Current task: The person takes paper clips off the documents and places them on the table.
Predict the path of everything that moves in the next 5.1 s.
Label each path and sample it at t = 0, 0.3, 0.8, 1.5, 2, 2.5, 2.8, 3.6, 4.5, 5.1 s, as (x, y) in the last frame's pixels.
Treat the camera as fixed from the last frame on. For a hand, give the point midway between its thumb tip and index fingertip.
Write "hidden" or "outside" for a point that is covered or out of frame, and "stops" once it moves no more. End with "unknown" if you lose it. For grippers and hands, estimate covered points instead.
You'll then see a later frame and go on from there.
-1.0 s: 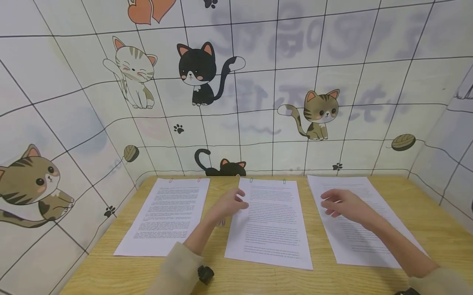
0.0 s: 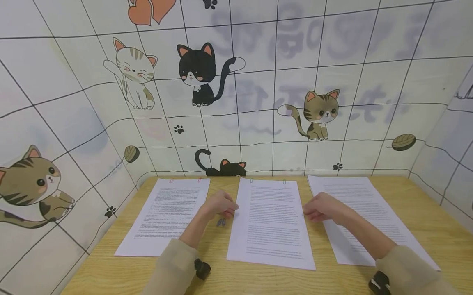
printed document with green clips: (271, 221) (271, 223) (274, 224) (277, 223) (278, 216) (277, 211) (275, 208) (277, 209) (279, 215) (280, 218)
green paper clip: (251, 181) (252, 182) (252, 184) (252, 181) (250, 166) (249, 155) (248, 153) (248, 153) (244, 163) (244, 171)
green paper clip: (285, 182) (285, 183) (285, 182) (284, 170) (289, 159) (292, 152) (293, 150) (300, 151) (298, 156) (297, 158)
left hand: (239, 208) (241, 211) (242, 211) (244, 212) (245, 207) (242, 202) (241, 202) (240, 194) (236, 168) (247, 169)
right hand: (308, 212) (307, 212) (305, 208) (304, 203) (310, 198) (311, 196) (310, 195) (311, 198) stops

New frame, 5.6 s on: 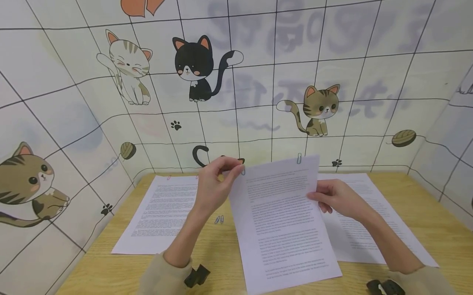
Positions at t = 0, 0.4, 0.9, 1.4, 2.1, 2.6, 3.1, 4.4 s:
green paper clip: (243, 170) (238, 166) (238, 169) (231, 180) (218, 200) (211, 213) (212, 224) (216, 231)
left hand: (246, 168) (241, 163) (240, 165) (236, 177) (223, 196) (215, 208) (216, 221) (215, 222)

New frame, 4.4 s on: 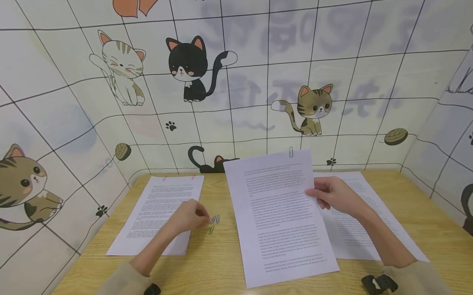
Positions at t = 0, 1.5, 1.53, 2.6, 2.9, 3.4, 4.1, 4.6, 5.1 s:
green paper clip: (291, 152) (288, 154) (288, 154) (282, 159) (280, 161) (277, 164) (276, 167) (275, 164) (272, 168)
left hand: (211, 221) (231, 182) (232, 181) (259, 168) (266, 163) (272, 160) (278, 164) (276, 162) (273, 165)
right hand: (308, 193) (306, 195) (306, 195) (303, 199) stops

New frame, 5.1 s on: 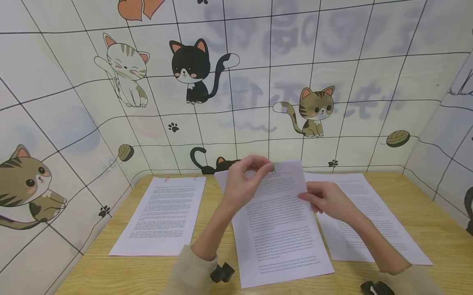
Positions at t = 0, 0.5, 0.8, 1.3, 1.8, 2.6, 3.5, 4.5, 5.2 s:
green paper clip: (273, 170) (262, 179) (253, 186) (238, 196) (226, 208) (219, 227) (219, 231) stops
left hand: (275, 167) (266, 177) (257, 183) (242, 192) (230, 205) (223, 222) (223, 229) (219, 207) (235, 203)

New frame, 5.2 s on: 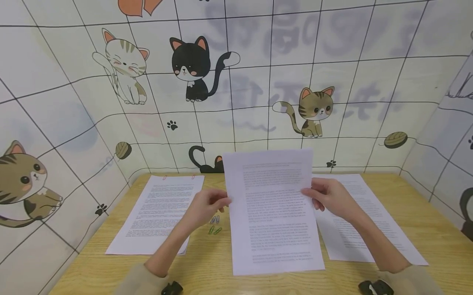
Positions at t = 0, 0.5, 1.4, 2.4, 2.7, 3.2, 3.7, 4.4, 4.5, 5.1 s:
printed document with green clips: (272, 210) (269, 204) (265, 206) (263, 215) stops
left hand: (234, 202) (234, 198) (234, 194) (233, 203) (231, 203) (228, 199) (216, 196) (194, 198) (191, 199) (170, 201)
right hand: (305, 193) (307, 193) (300, 195) (295, 205) (296, 204) (298, 198) (285, 189) (262, 183) (257, 183) (230, 194)

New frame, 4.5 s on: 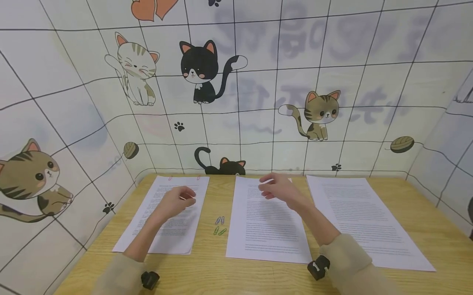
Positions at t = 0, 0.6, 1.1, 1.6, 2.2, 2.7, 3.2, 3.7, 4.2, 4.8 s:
printed document with pink clips: (167, 216) (167, 216) (167, 216) (167, 216) (166, 215) (164, 217) (165, 216) (172, 208) (180, 203) (198, 200)
left hand: (197, 199) (176, 201) (161, 202) (147, 204) (141, 211) (139, 211) (141, 208) (145, 202) (153, 196) (170, 194)
right hand: (262, 185) (235, 195) (216, 204) (206, 210) (203, 209) (200, 211) (201, 212) (208, 199) (218, 196) (236, 192)

